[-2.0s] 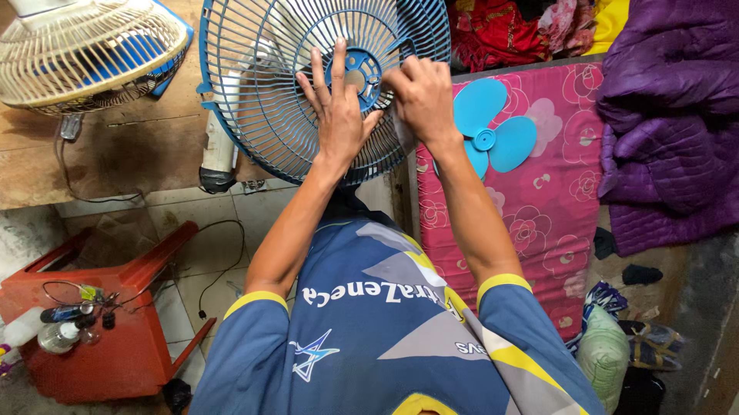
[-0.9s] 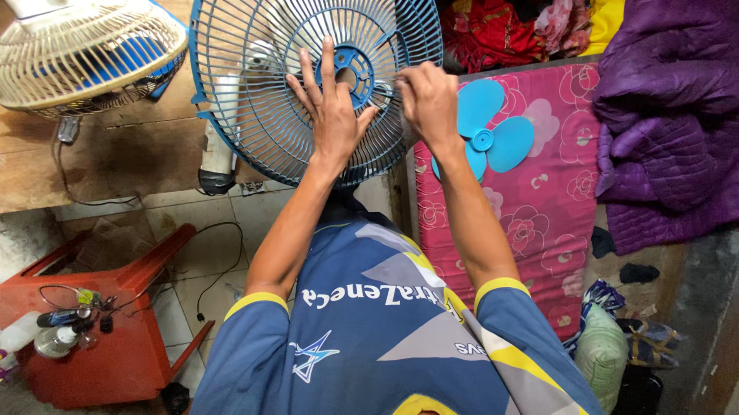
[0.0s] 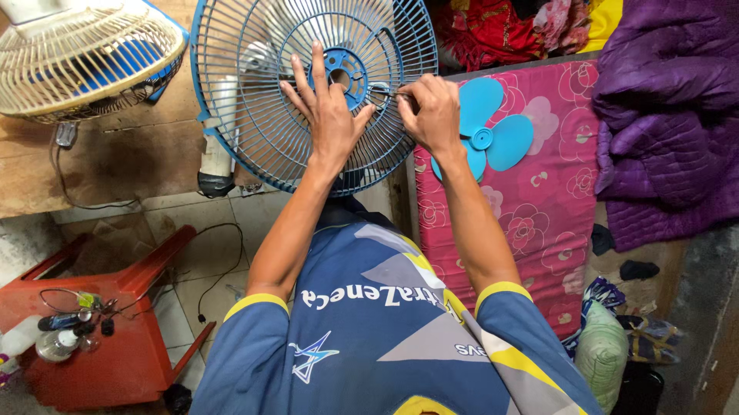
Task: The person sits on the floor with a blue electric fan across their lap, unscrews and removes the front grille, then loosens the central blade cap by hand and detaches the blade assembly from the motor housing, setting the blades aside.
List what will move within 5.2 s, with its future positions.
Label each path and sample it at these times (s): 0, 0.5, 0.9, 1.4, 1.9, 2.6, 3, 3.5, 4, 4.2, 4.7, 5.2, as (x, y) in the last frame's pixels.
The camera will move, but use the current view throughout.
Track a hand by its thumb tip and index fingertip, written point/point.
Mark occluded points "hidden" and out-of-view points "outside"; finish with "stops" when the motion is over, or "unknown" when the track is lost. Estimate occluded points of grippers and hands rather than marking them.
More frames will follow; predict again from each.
blue fan grille: (315, 71) (315, 72) (321, 72) (321, 71) (325, 76) (326, 73) (335, 72) (335, 51) (345, 53) (371, 64) (433, 95) (446, 116)
brown patterned cloth: (402, 110) (402, 106) (402, 100) (403, 103) (396, 92) (398, 91) (394, 92) (389, 92) (428, 147) (450, 147) (506, 158) (505, 167)
left hand: (374, 108)/(346, 95) (377, 111)/(348, 98) (382, 113)/(354, 97) (381, 111)/(353, 97) (385, 120)/(356, 99) (384, 117)/(357, 103) (385, 112)/(359, 88) (380, 102)/(357, 77) (389, 103)/(364, 82) (409, 117)/(389, 84) (463, 142)/(445, 113) (468, 159)/(453, 143)
right hand: (400, 97)/(405, 93) (403, 85)/(413, 86) (403, 73)/(404, 65) (406, 80)/(408, 78) (400, 60)/(400, 50) (406, 78)/(408, 72) (398, 77)/(400, 70) (399, 83)/(393, 76) (455, 117)/(454, 119) (480, 124)/(478, 123) (541, 145)/(543, 141) (520, 167)/(518, 170)

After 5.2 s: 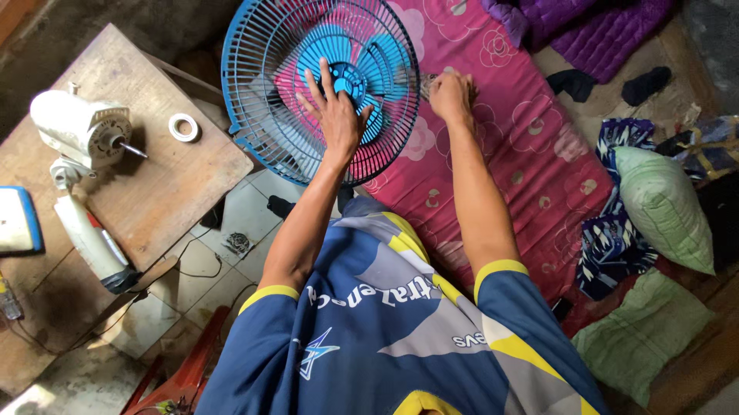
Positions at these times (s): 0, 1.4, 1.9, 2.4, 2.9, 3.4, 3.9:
blue fan grille: (321, 85) (276, 56) (200, 70) (182, 106) (198, 96) (200, 90) (208, 98)
brown patterned cloth: (430, 85) (451, 76) stops
left hand: (372, 106)/(347, 103) (269, 62)/(240, 54) (244, 161)/(164, 96) (157, 169)/(83, 115) (129, 175)/(93, 123) (110, 163)/(100, 123) (133, 171)/(121, 159)
right hand: (430, 77)/(433, 81) outside unknown

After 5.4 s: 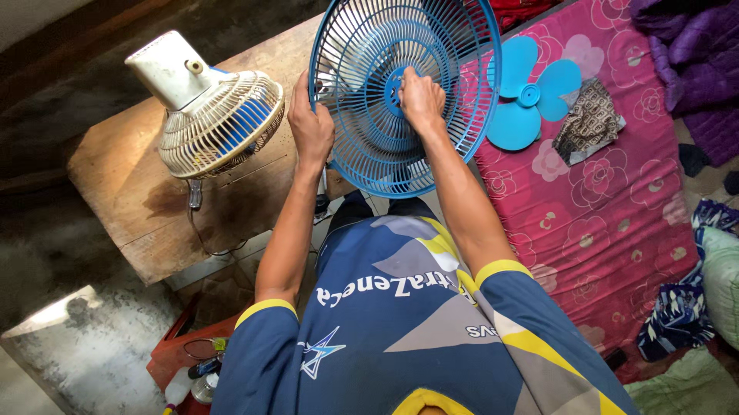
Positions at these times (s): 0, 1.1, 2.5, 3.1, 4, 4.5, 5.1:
blue fan grille: (404, 90) (398, 57) (354, 18) (360, 12) (357, 21) (354, 39) (347, 49)
white fan motor housing with neck: (356, 95) (343, 104) (343, 121) (351, 95) (392, 76) (414, 92) (425, 96)
left hand: (315, 104)/(308, 69) (301, 82)/(286, 28) (382, 39)/outside (382, 39)/outside (405, 35)/outside (404, 52)/(362, 1) (398, 50)/(358, 7)
right hand: (401, 85)/(406, 80) (403, 44)/(402, 43) outside outside (429, 44)/(437, 29) (456, 92)/(462, 75) (384, 126)/(386, 109)

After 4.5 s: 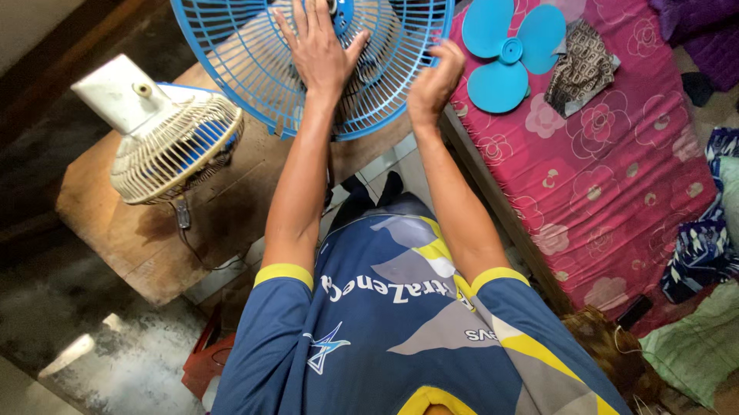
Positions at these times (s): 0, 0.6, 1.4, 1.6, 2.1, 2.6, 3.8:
blue fan grille: (316, 25) (311, 37) (311, 18) (311, 10) outside (323, 5) (313, 27)
white plastic ring nut: hidden hidden hidden (433, 103) (413, 25) outside outside
left hand: (370, 29)/outside (363, 28)/outside (366, 29)/outside (367, 27)/outside outside (343, 5)/outside (326, 22)/(317, 19)
right hand: (432, 61)/(435, 43) (365, 110)/(363, 93) (374, 113)/(373, 86) (383, 115)/(396, 111) (397, 43)/(403, 36) (339, 3)/outside outside

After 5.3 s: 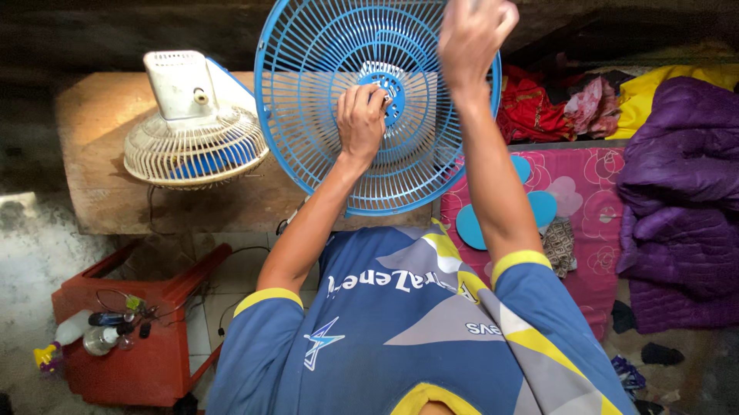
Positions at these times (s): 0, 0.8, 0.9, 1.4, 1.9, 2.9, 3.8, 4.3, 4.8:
white plastic ring nut: hidden hidden hidden (428, 67) (415, 63) (402, 71) (399, 73) (401, 80) (400, 72)
white fan motor housing with neck: (387, 143) (383, 142) (381, 141) (384, 140) (382, 144) (365, 144) (365, 145) (366, 152) (365, 144)
left hand: (389, 101)/(383, 94) (388, 94)/(383, 91) (388, 94)/(383, 91) (388, 94)/(384, 88) (384, 95)/(383, 85) (381, 123)/(379, 63) unknown
right hand: (446, 20)/(441, 8) (488, 65)/(504, 48) (481, 63)/(505, 44) (393, 98)/(409, 61) (389, 102)/(393, 74) (385, 97)/(386, 92) (382, 96)/(386, 91) (384, 100)/(387, 97) (383, 93)/(388, 88)

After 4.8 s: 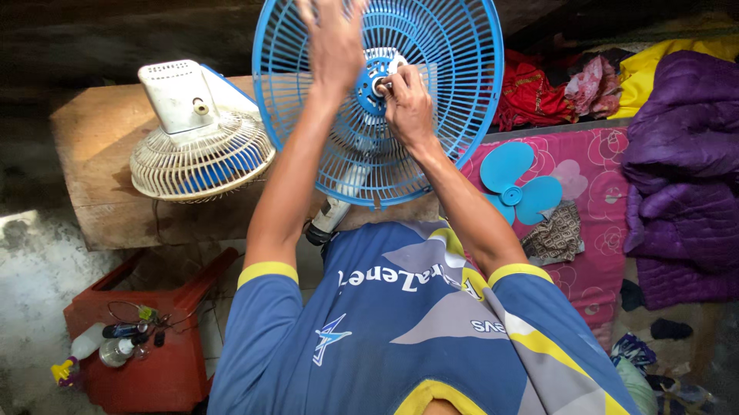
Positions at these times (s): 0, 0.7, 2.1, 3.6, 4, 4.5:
white plastic ring nut: (397, 65) (405, 68) (404, 72) (412, 59) (411, 57) (405, 73)
left hand: (356, 13)/outside (386, 120)/(376, 73) (386, 96)/(373, 79) (393, 114)/(375, 63) (393, 112)/(375, 66) (397, 111)/(377, 78)
right hand: (381, 87)/(386, 82) (387, 88)/(393, 84) (386, 85)/(390, 82) (383, 97)/(392, 65) (382, 94)/(389, 68) (385, 89)/(390, 82)

